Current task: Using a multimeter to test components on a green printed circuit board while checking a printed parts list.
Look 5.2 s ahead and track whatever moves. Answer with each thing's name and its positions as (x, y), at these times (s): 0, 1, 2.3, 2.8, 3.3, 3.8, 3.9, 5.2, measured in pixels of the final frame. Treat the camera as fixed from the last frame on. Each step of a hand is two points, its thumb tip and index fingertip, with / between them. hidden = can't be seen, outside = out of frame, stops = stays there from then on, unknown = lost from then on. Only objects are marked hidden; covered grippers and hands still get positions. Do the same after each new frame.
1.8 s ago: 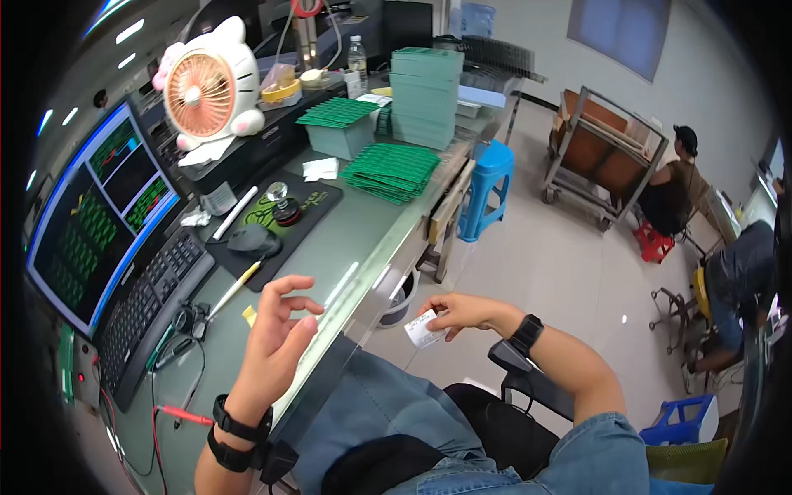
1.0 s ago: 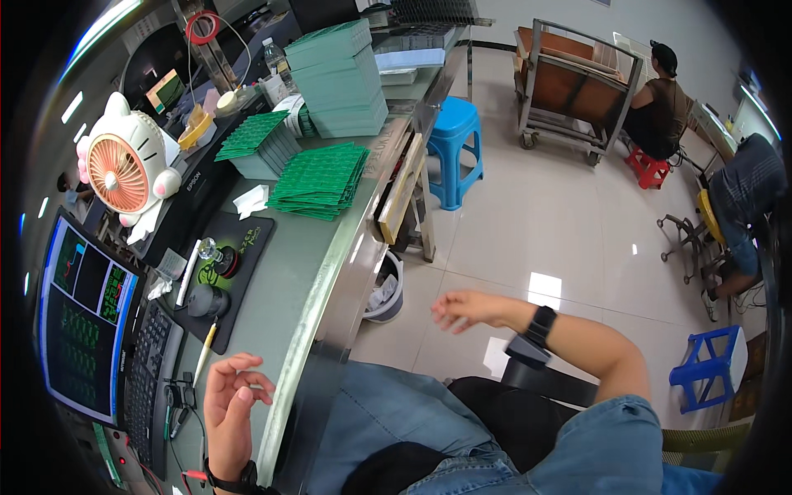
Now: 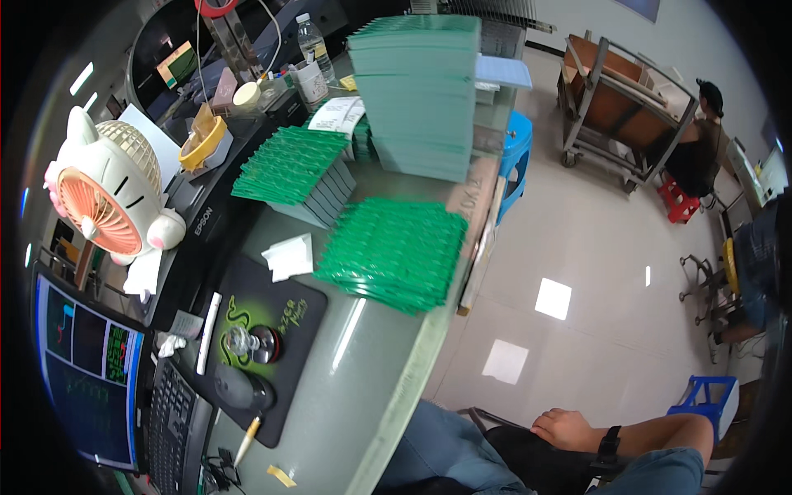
short stack of green circuit boards: (392, 252) (392, 252) (424, 349) (342, 278) (354, 278) (369, 279) (369, 278) (410, 10)
left hand: outside outside (425, 363)/(435, 362) (389, 325)/(350, 308) (400, 311)/(317, 302) (407, 318)/(329, 306) (410, 319)/(330, 309) (382, 8)/(381, 37)
right hand: (534, 431)/(539, 428) (533, 395)/(531, 385) (420, 341)/(389, 312) (390, 286)/(350, 236) (398, 304)/(363, 248) (416, 304)/(374, 239) (418, 305)/(377, 236) (393, 16)/(411, 53)

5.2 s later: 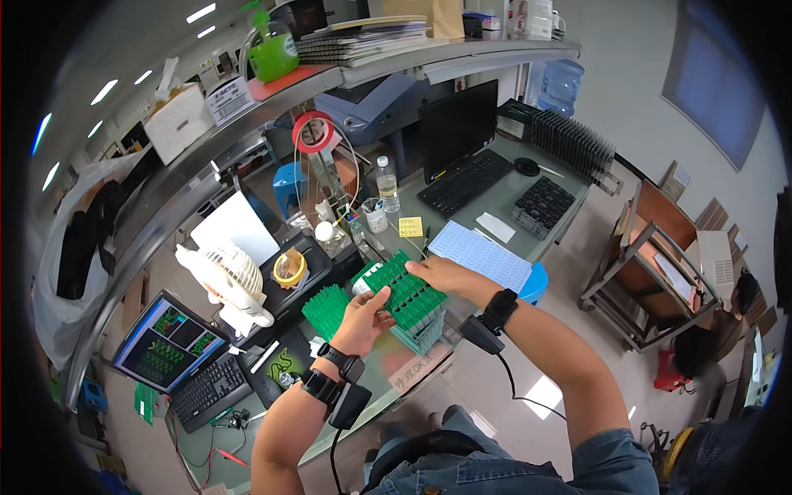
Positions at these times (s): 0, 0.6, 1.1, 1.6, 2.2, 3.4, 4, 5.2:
short stack of green circuit boards: (403, 290) (408, 297) (419, 301) hidden hidden hidden hidden hidden
tall stack of green circuit boards: (421, 329) (421, 329) (416, 312) (418, 308) (406, 305) stops
green circuit boards wrapped in printed paper lists: (368, 280) (368, 280) (368, 280) (368, 280) (368, 280) (373, 291) (383, 288) (381, 289)
left hand: (386, 288)/(386, 295) (371, 290)/(365, 306) (383, 316)/(375, 297) (380, 301)/(376, 287) (360, 283)/(408, 277) (328, 302)/(342, 311) (364, 272)/(378, 280) (368, 280)/(381, 286)
right hand: (406, 264)/(418, 276) (408, 272)/(415, 282) (452, 326)/(455, 304) (460, 286)/(460, 280) (404, 256)/(386, 287) (400, 274)/(400, 280) (389, 278)/(394, 284) (379, 283)/(381, 291)

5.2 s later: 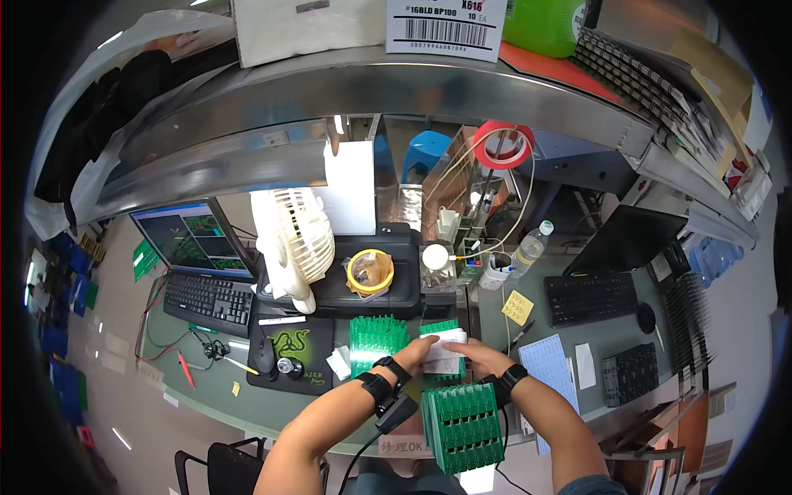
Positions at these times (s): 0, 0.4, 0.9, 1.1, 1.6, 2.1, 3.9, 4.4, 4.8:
tall stack of green circuit boards: (460, 426) (460, 426) (460, 426) (460, 426) (460, 426) (460, 426) (455, 415) (436, 420) (435, 420)
green circuit boards wrapped in printed paper lists: (443, 349) (485, 335) (561, 417) (516, 476) (258, 427) (223, 410) (210, 388) stops
left hand: (438, 335)/(445, 346) (424, 332)/(430, 332) (572, 443)/(564, 385) outside/(505, 425) (263, 462)/(261, 418) (215, 415)/(219, 405) (402, 384)/(424, 368) unknown
right hand: (446, 343)/(441, 347) (496, 329)/(487, 328) (598, 385)/(564, 365) (561, 443)/(527, 414) (291, 424)/(289, 399) (255, 420)/(268, 414) (497, 391)/(461, 390) (473, 449)/(477, 422) (463, 456)/(472, 429)

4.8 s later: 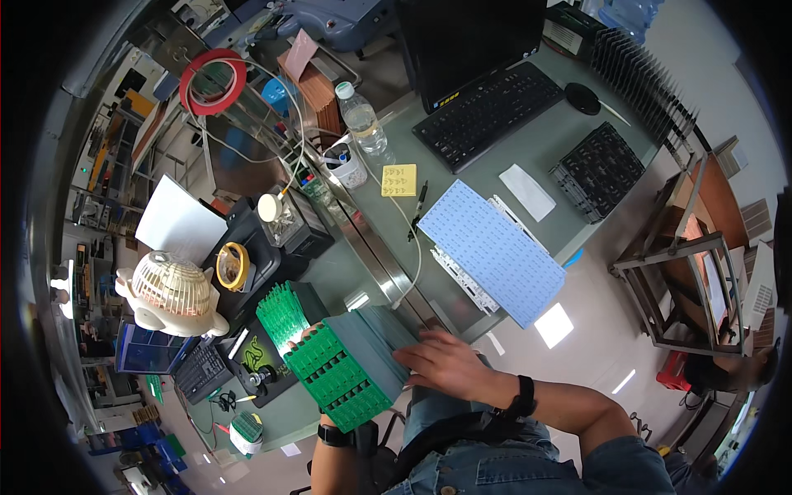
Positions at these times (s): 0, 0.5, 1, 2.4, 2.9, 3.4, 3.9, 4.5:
tall stack of green circuit boards: (350, 366) (349, 368) (354, 368) (389, 340) (385, 348) stops
right hand: (411, 386)/(397, 356) (404, 340)/(376, 320) (387, 334)/(374, 310) (418, 330)/(401, 318) (423, 279)/(417, 283) (418, 433)/(416, 422) (331, 354)/(320, 324) (307, 315)/(322, 291)

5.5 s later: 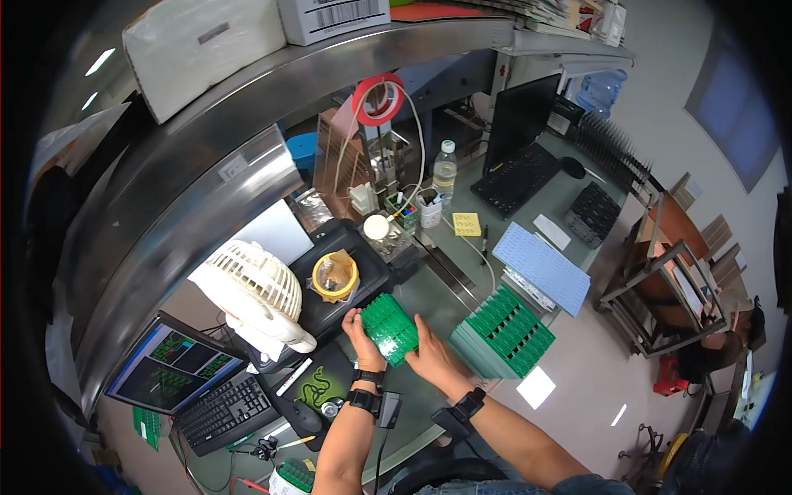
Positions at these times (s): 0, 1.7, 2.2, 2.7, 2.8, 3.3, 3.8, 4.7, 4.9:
left hand: (356, 317)/(354, 309) outside outside outside outside outside outside outside outside
right hand: (409, 352)/(420, 316) (442, 457)/(445, 461) outside outside outside outside (495, 487)/(498, 483) (468, 492)/(470, 492) (467, 491)/(469, 491)

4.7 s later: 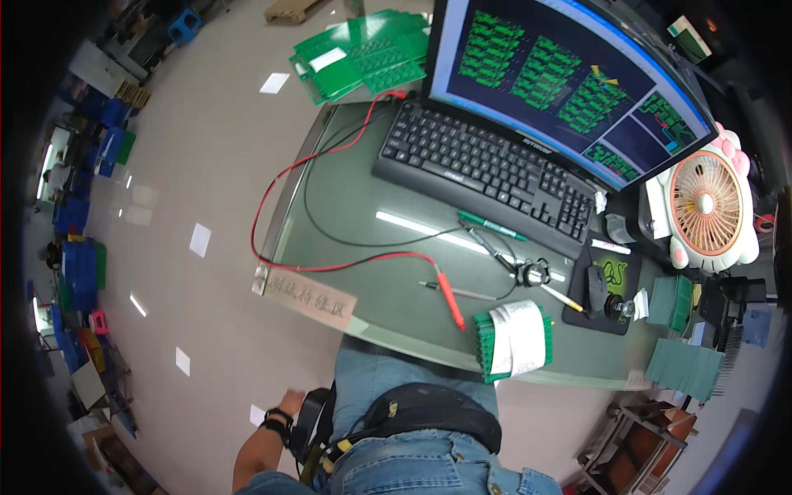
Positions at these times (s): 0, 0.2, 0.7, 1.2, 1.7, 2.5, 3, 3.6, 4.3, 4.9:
green circuit boards wrapped in printed paper lists: (514, 339) (514, 339) (514, 339) (514, 339) (514, 339) (516, 339) (483, 363) (481, 365) (495, 354) (492, 362)
black office chair with armrests: (314, 418) (318, 418) (314, 401) hidden hidden hidden hidden hidden hidden hidden
left hand: (303, 396)/(303, 396) (315, 395)/(308, 405) (305, 386)/(302, 390) (293, 355)/(294, 367) (305, 345)/(295, 344) (465, 360)/(478, 343) (442, 374)/(458, 367) (460, 375)/(467, 361) (461, 375)/(482, 351) (444, 369)/(472, 343)
right hand: (513, 442)/(505, 441) (513, 440)/(506, 439) (505, 440)/(500, 439) (496, 437)/(495, 438) (500, 403)/(497, 401) (556, 327)/(547, 308) (518, 355)/(517, 332) (522, 360)/(515, 336) (549, 361)/(522, 337) (556, 376)/(556, 347)

